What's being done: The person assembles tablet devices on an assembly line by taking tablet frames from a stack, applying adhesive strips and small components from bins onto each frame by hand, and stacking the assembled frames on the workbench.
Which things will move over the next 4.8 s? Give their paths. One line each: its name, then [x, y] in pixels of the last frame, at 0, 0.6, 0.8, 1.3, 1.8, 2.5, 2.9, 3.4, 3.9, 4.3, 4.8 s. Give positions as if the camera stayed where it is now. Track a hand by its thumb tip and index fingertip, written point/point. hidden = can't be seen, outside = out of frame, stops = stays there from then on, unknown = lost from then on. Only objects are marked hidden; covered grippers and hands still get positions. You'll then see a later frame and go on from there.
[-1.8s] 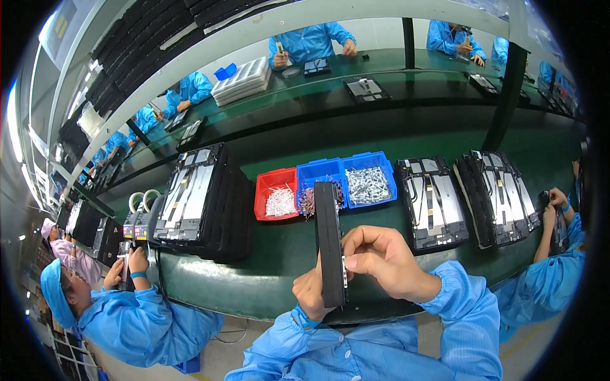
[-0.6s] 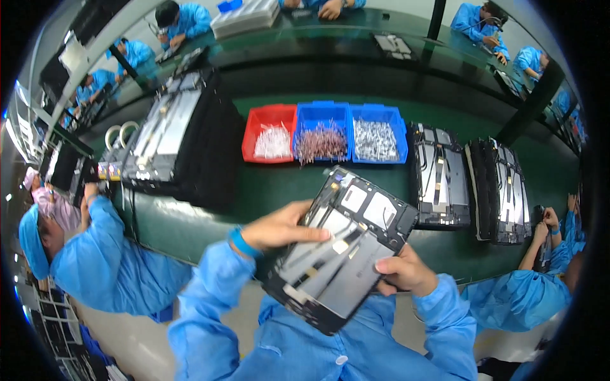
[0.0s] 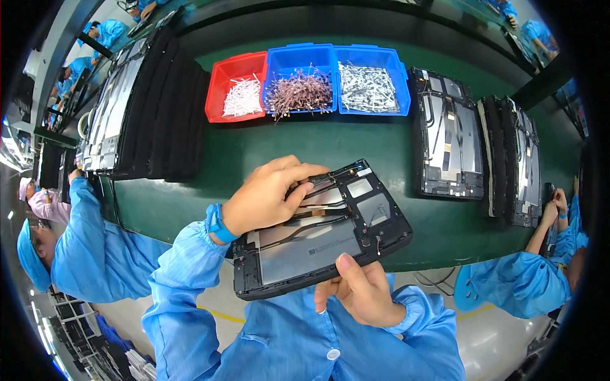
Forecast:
black tablet frame with silver panels: [322, 231] [389, 212] [454, 159] [451, 132] [456, 130] stops
black tablet frame with silver panels: [523, 162] [523, 162] [523, 162] [523, 162] [515, 169] [519, 177] [366, 221] [354, 220] [366, 219] [356, 212] [351, 213]
left hand: [308, 186]/[323, 170] [300, 270]/[312, 189] [392, 231]/[398, 157] [429, 199]/[422, 145] [363, 199]/[365, 150] [278, 115]/[274, 99] [297, 89]/[292, 82] [268, 72]/[263, 76] [331, 251]/[330, 246] [330, 239]/[328, 233] [311, 216]/[297, 209]
right hand: [344, 255]/[318, 258] [421, 228]/[408, 220] [491, 142]/[481, 133] [479, 132]/[488, 122] [535, 200]/[527, 205] [540, 242]/[544, 211] [405, 267]/[404, 245] [382, 272]/[399, 244] [408, 227]/[416, 202] [403, 216]/[409, 190] [318, 228]/[314, 203]

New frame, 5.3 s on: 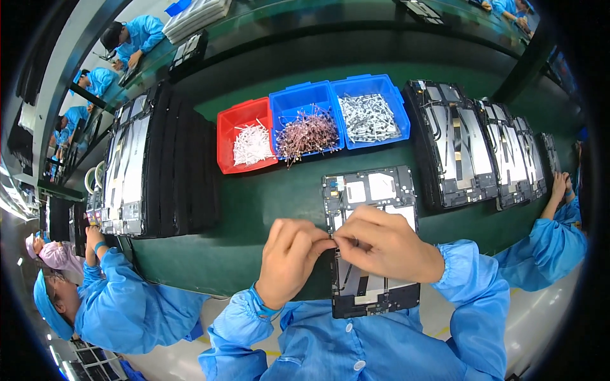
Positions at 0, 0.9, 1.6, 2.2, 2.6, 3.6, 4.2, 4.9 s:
small silver strip: hidden hidden hidden hidden hidden [369, 110] [353, 164] [348, 209]
left hand: [328, 244]/[323, 232] [319, 219]/[317, 217] [318, 224]/[315, 218] [319, 222]/[316, 217] [330, 216]/[323, 212] [321, 190]/[317, 189] [346, 168]/[343, 162] [341, 213]/[336, 200]
right hand: [343, 245]/[341, 238] [341, 228]/[341, 221] [340, 230]/[339, 221] [340, 227]/[340, 222] [351, 220]/[354, 215] [374, 113]/[375, 110] [364, 165]/[358, 145] [357, 213]/[357, 214]

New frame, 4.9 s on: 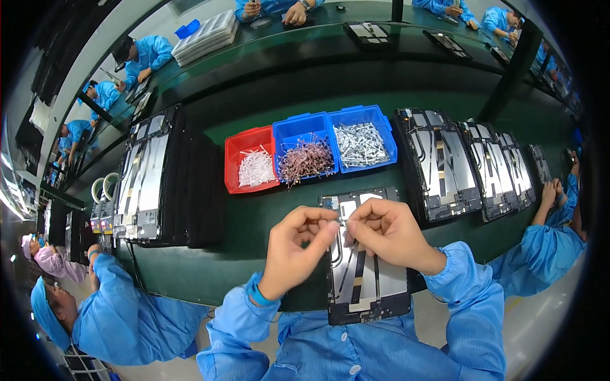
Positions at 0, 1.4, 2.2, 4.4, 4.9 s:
black tablet frame with silver panels: [365, 257] [345, 261] [341, 183] [325, 192] [369, 254]
small silver strip: [342, 223] [401, 205] [399, 255] hidden hidden
left hand: [336, 226]/[331, 215] [325, 253]/[328, 255] [352, 232]/[344, 226] [352, 255]/[358, 243] [344, 270]/[323, 236]
right hand: [350, 226]/[350, 227] [407, 206]/[407, 202] [405, 257]/[406, 249] [447, 206]/[443, 162] [417, 255]/[416, 234]

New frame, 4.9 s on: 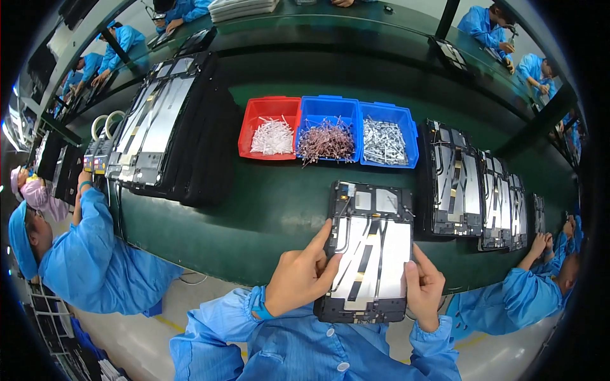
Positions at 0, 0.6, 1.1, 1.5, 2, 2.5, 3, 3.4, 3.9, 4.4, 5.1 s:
black tablet frame with silver panels: [368, 251] [417, 218] [478, 173] [454, 173] stops
left hand: [341, 261]/[328, 222] [345, 206]/[346, 185] [327, 154]/[325, 149] [318, 148]/[317, 140] [329, 242]/[339, 231] [321, 230]/[323, 209] [323, 223]/[319, 224] [323, 224]/[316, 225] [321, 224]/[317, 224] [321, 226]/[318, 222] [331, 222]/[325, 219]
right hand: [411, 264]/[415, 243] [457, 241]/[460, 219] [502, 186]/[499, 177] [493, 190]/[494, 181] [346, 247]/[344, 237] [345, 229]/[345, 223] [342, 232]/[341, 225] [341, 232]/[341, 225] [340, 234]/[341, 229] [345, 233]/[347, 229] [389, 158]/[392, 153]

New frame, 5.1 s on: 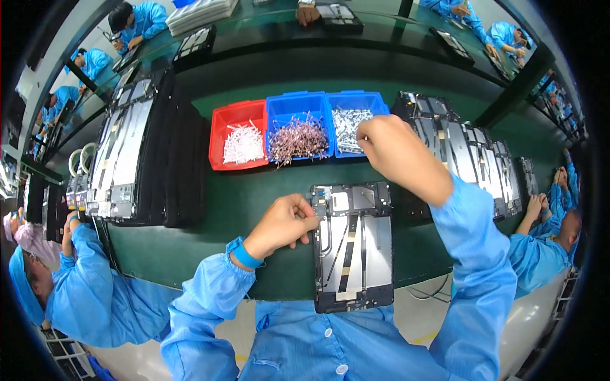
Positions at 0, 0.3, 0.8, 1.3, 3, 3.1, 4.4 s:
small silver strip: hidden hidden hidden hidden [359, 145] [358, 170] [333, 225]
left hand: [316, 222]/[310, 219] [310, 219]/[305, 218] [316, 207]/[311, 207] [323, 201]/[320, 201] [322, 204]/[320, 199] [326, 206]/[324, 200] [326, 222]/[327, 225]
right hand: [365, 147]/[367, 142] [365, 145]/[363, 144] [368, 129]/[364, 123] [348, 147]/[349, 115] [368, 154]/[360, 151] [365, 166]/[356, 165] [343, 232]/[346, 227]

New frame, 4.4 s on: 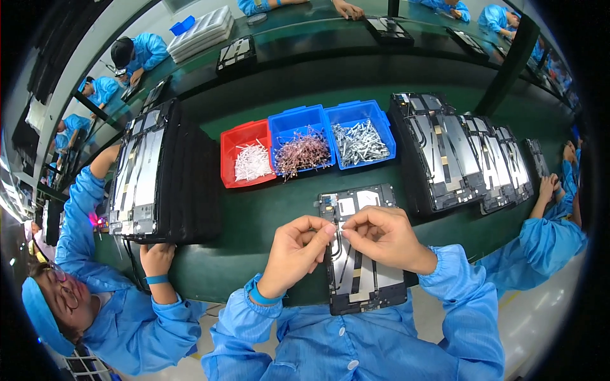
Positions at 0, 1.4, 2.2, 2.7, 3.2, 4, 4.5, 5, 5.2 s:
black tablet frame with silver panels: [363, 250] [320, 214] [315, 211] [318, 216] [321, 216] [379, 199] [448, 145] [442, 150] [442, 150]
small silver strip: [338, 230] [353, 270] [343, 267] [348, 264] [353, 266] hidden hidden hidden hidden
left hand: [330, 227]/[333, 230] [327, 249]/[313, 223] [326, 244]/[317, 224] [328, 245]/[312, 221] [332, 244]/[314, 222] [354, 237]/[348, 203] [437, 156]/[408, 136] [364, 218]/[359, 208] [348, 231]/[346, 223]
right hand: [349, 235]/[351, 230] [356, 271]/[361, 264] [348, 265]/[354, 262] [350, 264]/[360, 263] [354, 253]/[353, 248] [441, 228]/[445, 174] [477, 146]/[471, 139] [512, 195]/[510, 199] [508, 188]/[511, 196]

